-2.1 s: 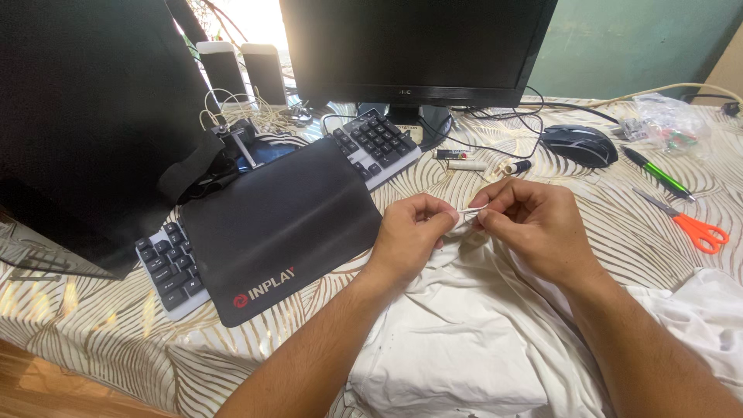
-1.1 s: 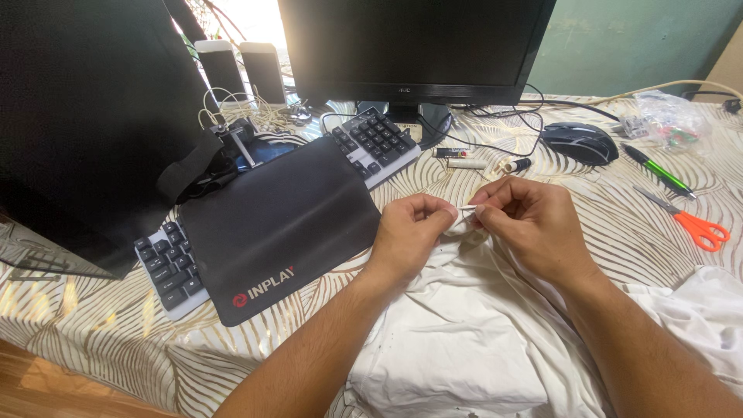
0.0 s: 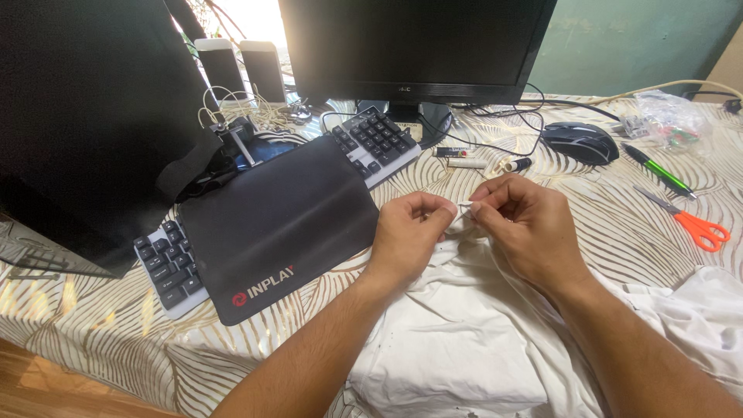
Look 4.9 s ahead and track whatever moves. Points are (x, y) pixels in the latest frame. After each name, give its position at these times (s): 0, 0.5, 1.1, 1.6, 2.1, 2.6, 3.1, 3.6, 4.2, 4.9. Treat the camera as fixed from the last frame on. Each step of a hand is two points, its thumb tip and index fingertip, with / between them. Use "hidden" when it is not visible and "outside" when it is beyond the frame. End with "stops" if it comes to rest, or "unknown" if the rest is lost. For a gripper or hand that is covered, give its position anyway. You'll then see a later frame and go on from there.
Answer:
left hand: (453, 209)/(454, 212) (453, 204)/(453, 206) (444, 200)/(445, 204) (444, 201)/(444, 204) (444, 201)/(444, 205) (444, 201)/(445, 206) (453, 205)/(451, 209) (444, 197)/(443, 199) (451, 202)/(445, 200) (455, 202)/(456, 201)
right hand: (474, 206)/(478, 214) (469, 202)/(475, 208) (466, 206)/(469, 213) (465, 207)/(467, 215) (468, 208)/(470, 215) (467, 206)/(469, 214) (469, 204)/(474, 211) (469, 209)/(476, 210) (468, 203)/(479, 201) (501, 199)/(494, 194)

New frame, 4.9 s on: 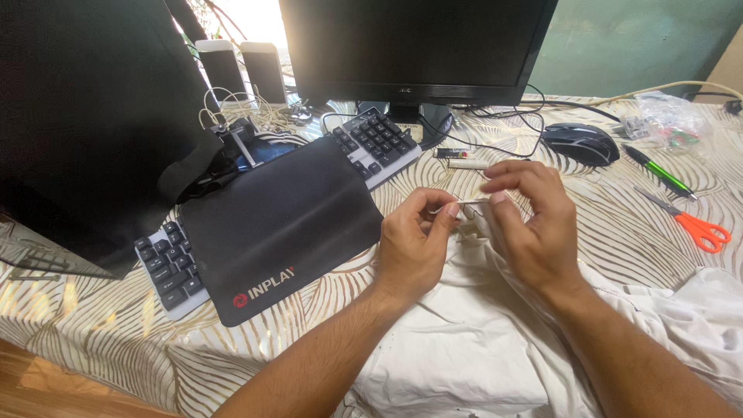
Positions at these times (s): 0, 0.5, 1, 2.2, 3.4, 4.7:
sewing needle with black thread: (471, 202) (481, 201) (489, 201) (495, 194) (506, 192) (495, 190)
left hand: (455, 203)/(456, 203) (462, 210)/(458, 207) (467, 216)/(464, 215) (435, 209)/(442, 199) (473, 237)/(474, 208) (466, 231)/(467, 200)
right hand: (501, 200)/(494, 196) (476, 212)/(467, 208) (499, 187)/(495, 190) (505, 190)/(495, 181) (508, 198)/(507, 174) (505, 190)/(506, 182)

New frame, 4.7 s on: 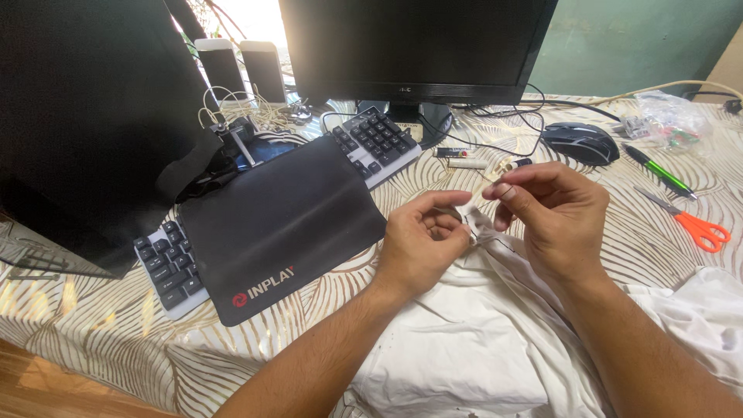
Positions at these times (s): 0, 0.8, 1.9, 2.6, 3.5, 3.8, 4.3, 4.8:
sewing needle with black thread: (495, 189) (487, 206) (465, 207) (462, 208) (457, 208) hidden hidden hidden
left hand: (466, 230)/(467, 199) (458, 220)/(457, 186) (459, 220)/(457, 183) (457, 219)/(458, 184) (453, 220)/(457, 182) (428, 215)/(448, 178) (451, 207)/(452, 201) (454, 209)/(456, 210)
right hand: (505, 189)/(506, 181) (483, 203)/(482, 191) (482, 204)/(480, 199) (478, 209)/(475, 205) (465, 205)/(467, 184) (452, 224)/(465, 168) (478, 205)/(472, 177) (485, 208)/(478, 204)

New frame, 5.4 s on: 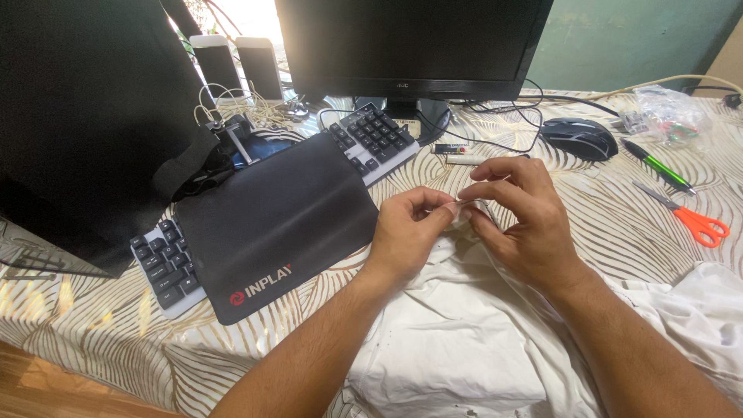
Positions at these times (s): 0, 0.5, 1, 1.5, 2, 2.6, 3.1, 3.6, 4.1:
sewing needle with black thread: hidden hidden hidden (461, 205) (463, 204) (465, 201) (457, 197) (456, 238) (447, 233)
left hand: (452, 207)/(456, 208) (448, 209)/(456, 210) (453, 208)/(458, 209) (450, 209)/(456, 211) (453, 208)/(457, 210) (435, 200)/(439, 203) (436, 196)/(441, 202) (427, 196)/(432, 197) (427, 195)/(434, 197)
right hand: (465, 213)/(464, 199) (468, 214)/(469, 203) (466, 214)/(465, 204) (469, 209)/(471, 200) (467, 217)/(463, 208) (486, 210)/(478, 202) (479, 202)/(469, 197) (475, 226)/(454, 217) (477, 240)/(456, 238)

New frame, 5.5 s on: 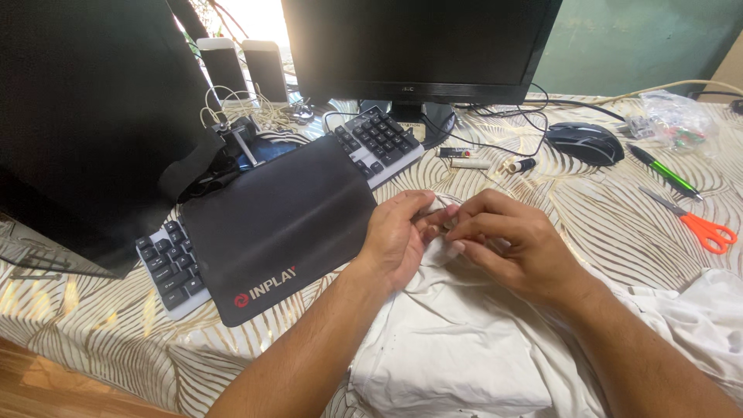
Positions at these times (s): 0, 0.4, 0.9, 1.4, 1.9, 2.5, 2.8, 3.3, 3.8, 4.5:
sewing needle with black thread: (445, 231) (456, 204) (486, 199) (477, 203) (468, 204) (460, 214) (477, 191) (485, 215) (488, 208) hidden
left hand: (424, 196)/(429, 197) (439, 202)/(444, 203) (458, 216)/(455, 216) (459, 208)/(456, 208) (445, 203)/(445, 203) (452, 205)/(450, 198) (459, 211)/(455, 195) (462, 211)/(452, 196) (461, 213)/(458, 207) (460, 214)/(455, 215)
right hand: (461, 251)/(452, 242) (475, 218)/(467, 209) (508, 186)/(500, 183) (494, 192)/(488, 196) (496, 205)/(492, 207) (474, 225)/(467, 219) (485, 210)/(479, 198) (493, 216)/(491, 225) (482, 219)/(491, 228) (483, 223)/(488, 229)

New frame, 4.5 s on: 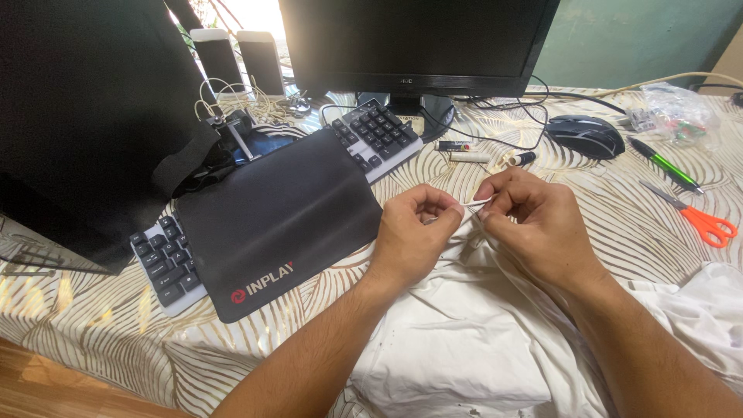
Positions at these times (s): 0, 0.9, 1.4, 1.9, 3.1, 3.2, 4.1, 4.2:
sewing needle with black thread: hidden hidden hidden hidden (538, 162) (541, 160) (492, 206) (489, 208)
left hand: (461, 210)/(456, 211) (469, 213)/(464, 209) (456, 203)/(450, 201) (467, 210)/(462, 207) (462, 213)/(461, 209) (457, 214)/(456, 208) (444, 193)/(444, 182) (445, 195)/(445, 183)
right hand: (484, 219)/(489, 225) (485, 214)/(486, 224) (490, 205)/(485, 209) (483, 205)/(475, 203) (550, 152)/(535, 160) (553, 153)/(538, 158) (504, 204)/(500, 196) (504, 205)/(496, 198)

